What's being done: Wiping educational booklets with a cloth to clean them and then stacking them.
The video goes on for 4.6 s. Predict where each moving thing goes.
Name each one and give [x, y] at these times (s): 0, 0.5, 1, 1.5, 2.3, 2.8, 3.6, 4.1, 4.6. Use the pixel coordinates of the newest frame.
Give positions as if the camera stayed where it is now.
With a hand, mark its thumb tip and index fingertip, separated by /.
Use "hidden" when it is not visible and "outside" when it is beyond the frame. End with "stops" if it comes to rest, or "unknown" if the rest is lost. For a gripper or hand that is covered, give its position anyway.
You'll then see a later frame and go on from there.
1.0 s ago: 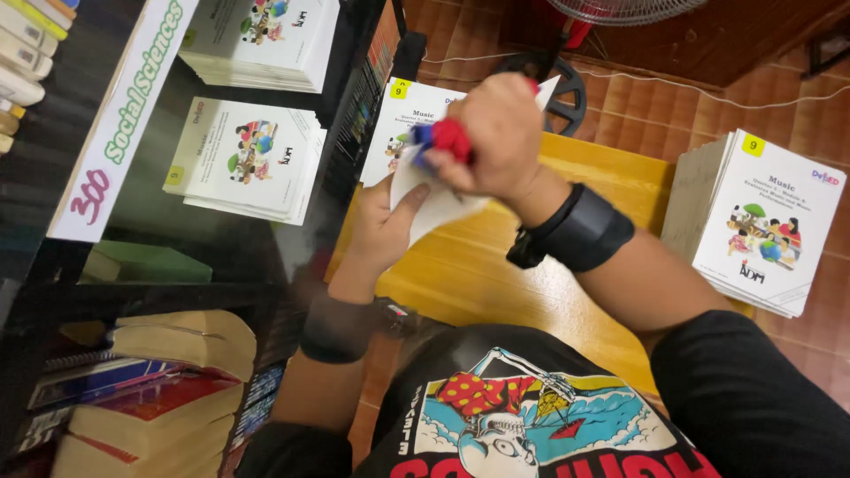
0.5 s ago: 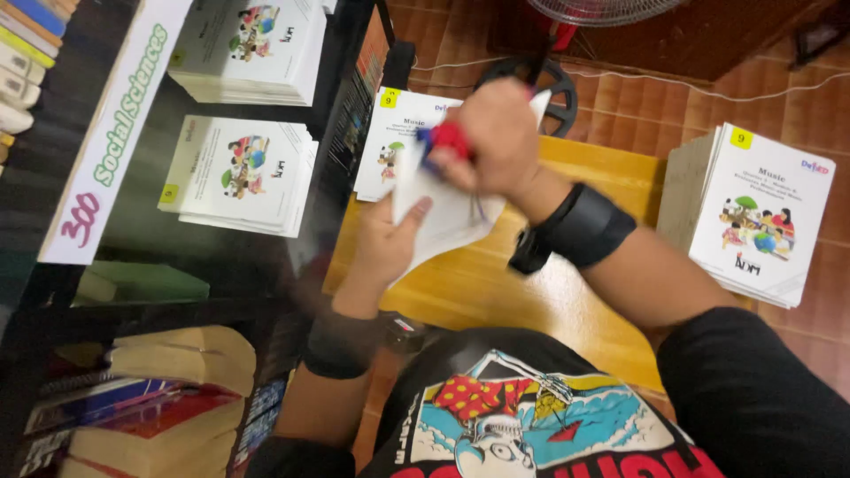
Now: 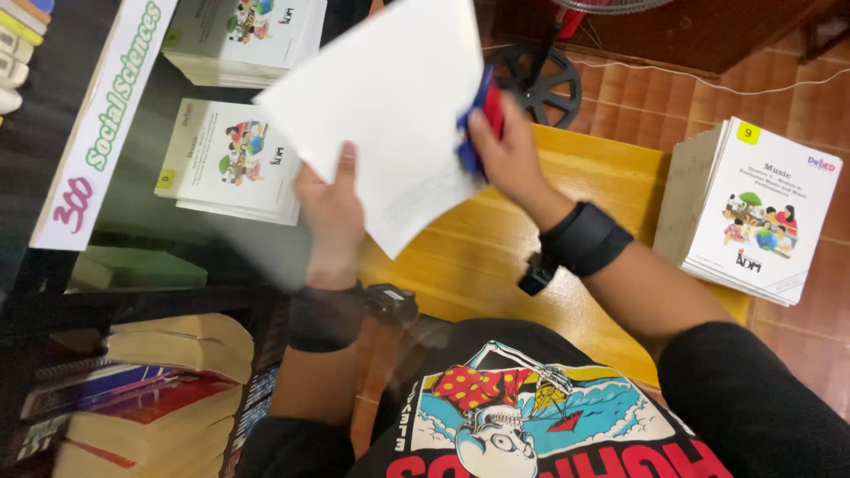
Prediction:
white Music booklet: [382, 119] [415, 158] [399, 149] [430, 113] [407, 115] [436, 110] [474, 105] [464, 95] [434, 58]
red and blue cloth: [482, 122] [492, 106] [486, 154] [519, 90] [447, 168] [463, 166] [455, 122] [440, 107] [495, 142]
left hand: [349, 145]/[348, 131] [380, 168]/[380, 156] [355, 153]/[347, 128] [376, 170]/[415, 146] [342, 157]/[405, 124] [368, 148]/[427, 119] [406, 149]/[447, 130] [394, 130]/[448, 120] [426, 111]/[413, 52]
right hand: [475, 114]/[477, 96] [488, 100]/[489, 83] [480, 142]/[479, 117] [504, 109]/[537, 51] [436, 216]/[419, 167] [446, 211]/[434, 166] [413, 176]/[421, 104] [409, 151]/[443, 76] [477, 171]/[471, 136]

